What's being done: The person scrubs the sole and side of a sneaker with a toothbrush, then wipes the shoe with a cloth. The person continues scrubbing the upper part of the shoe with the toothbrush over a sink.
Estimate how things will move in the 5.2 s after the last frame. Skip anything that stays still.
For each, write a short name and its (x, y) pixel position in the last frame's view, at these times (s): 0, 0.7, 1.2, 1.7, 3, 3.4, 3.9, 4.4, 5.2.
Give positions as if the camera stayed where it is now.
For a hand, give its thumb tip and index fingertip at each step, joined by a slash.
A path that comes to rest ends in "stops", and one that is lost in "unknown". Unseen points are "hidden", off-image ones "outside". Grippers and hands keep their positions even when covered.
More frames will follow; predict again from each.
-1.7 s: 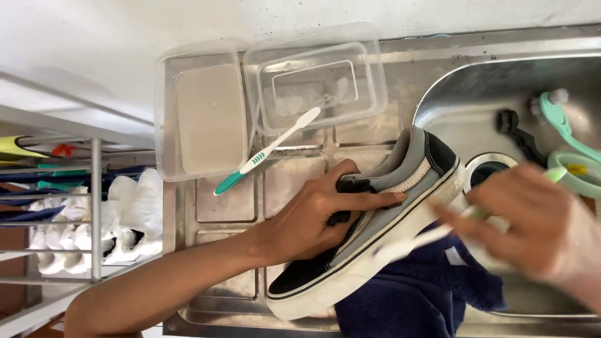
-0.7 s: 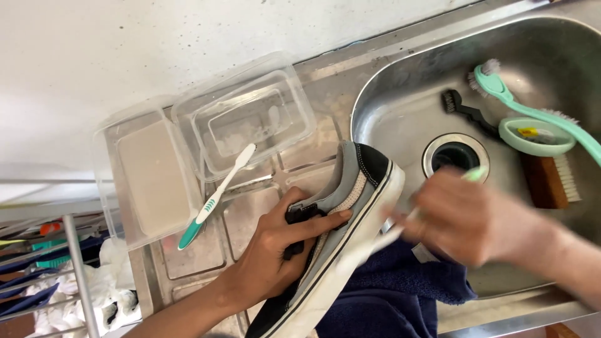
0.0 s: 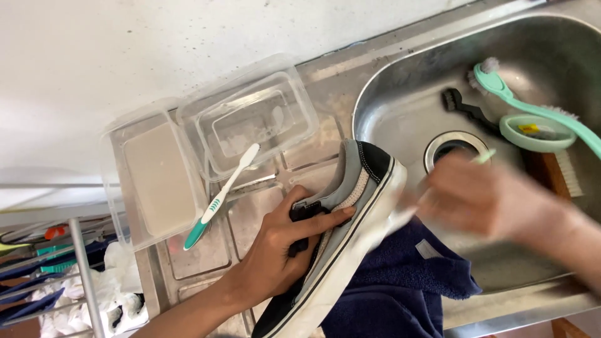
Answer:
white and light green toothbrush: (418, 205) (444, 170) (399, 230) (424, 189) (408, 222) (433, 190) (420, 209) (421, 203) (403, 217)
right hand: (417, 199)/(399, 190) (441, 157)/(421, 162) (415, 213)/(400, 210) (420, 176)/(405, 178) (406, 214)/(384, 214) (427, 186)/(416, 184) (415, 207)/(395, 206) (414, 196)/(399, 194) (397, 203)/(378, 206)

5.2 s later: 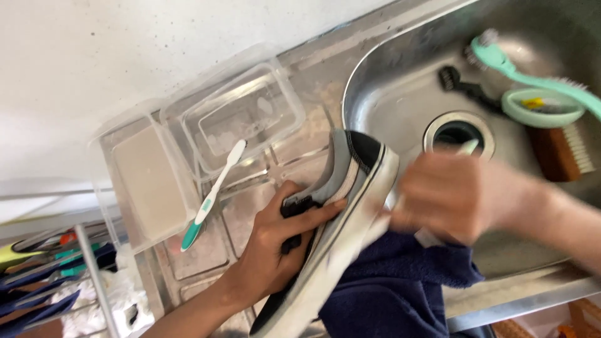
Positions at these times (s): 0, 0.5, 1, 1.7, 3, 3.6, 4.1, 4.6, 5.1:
white and light green toothbrush: (399, 207) (398, 221) (380, 253) (402, 245) (404, 233) (429, 190) (439, 179) (447, 179) (449, 182)
left hand: (311, 214)/(340, 200) (311, 215)/(344, 201) (310, 223)/(339, 202) (316, 225)/(336, 201) (313, 216)/(340, 197) (312, 210)/(341, 196) stops
right hand: (393, 191)/(371, 196) (388, 214)/(367, 222) (382, 246)/(361, 236) (402, 225)/(382, 228) (413, 235)/(383, 210) (440, 200)/(401, 184) (449, 186)/(414, 172) (448, 186)/(420, 182) (444, 193)/(416, 170)

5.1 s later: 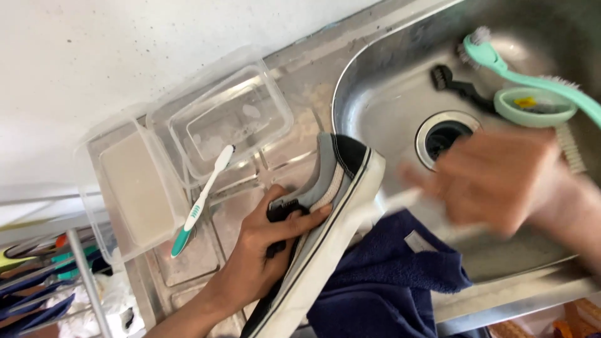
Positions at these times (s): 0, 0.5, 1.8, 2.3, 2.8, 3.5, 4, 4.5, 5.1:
white and light green toothbrush: (434, 189) (416, 201) (405, 227) (454, 158) (452, 140) (426, 138) (423, 129) stops
grey and black sneaker with white sole: (317, 239) (315, 240) (322, 236) (321, 236) (321, 238) (330, 221) (329, 218) (329, 222) (323, 232)
right hand: (430, 199)/(401, 177) (411, 203)/(376, 194) (415, 210)/(392, 203) (432, 152)/(464, 174) (449, 135)/(426, 123) (432, 147)/(409, 121) (410, 167)/(409, 143) (407, 161)/(406, 144) (408, 161)/(415, 137)

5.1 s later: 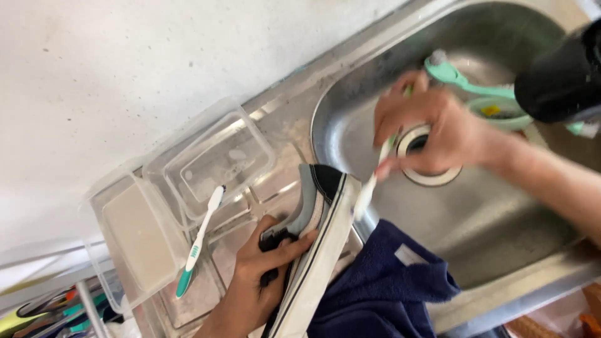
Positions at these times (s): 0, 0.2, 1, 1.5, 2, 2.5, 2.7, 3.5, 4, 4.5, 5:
white and light green toothbrush: (384, 153) (381, 156) (383, 137) (380, 146) (387, 138) (381, 148) (383, 145) (381, 153) (379, 160) (376, 178) (391, 152)
right hand: (378, 183)/(382, 160) (378, 181)/(376, 156) (369, 176)/(375, 154) (368, 169)/(381, 154) (369, 163)/(384, 146) (370, 172)/(382, 154) (371, 171)/(381, 148) (370, 179)/(380, 156) (363, 200)/(374, 178) (358, 207)/(376, 181) (371, 188)/(384, 165)

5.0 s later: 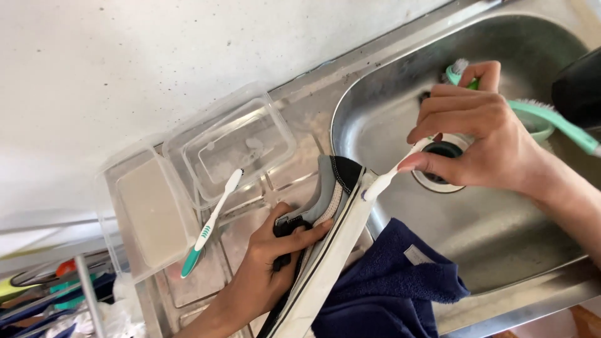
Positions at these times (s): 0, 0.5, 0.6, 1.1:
white and light green toothbrush: (417, 147) (387, 211) (392, 191) (407, 177)
right hand: (394, 181)/(407, 160) (366, 231)/(387, 208) (373, 221)/(391, 201) (390, 190)/(396, 183)

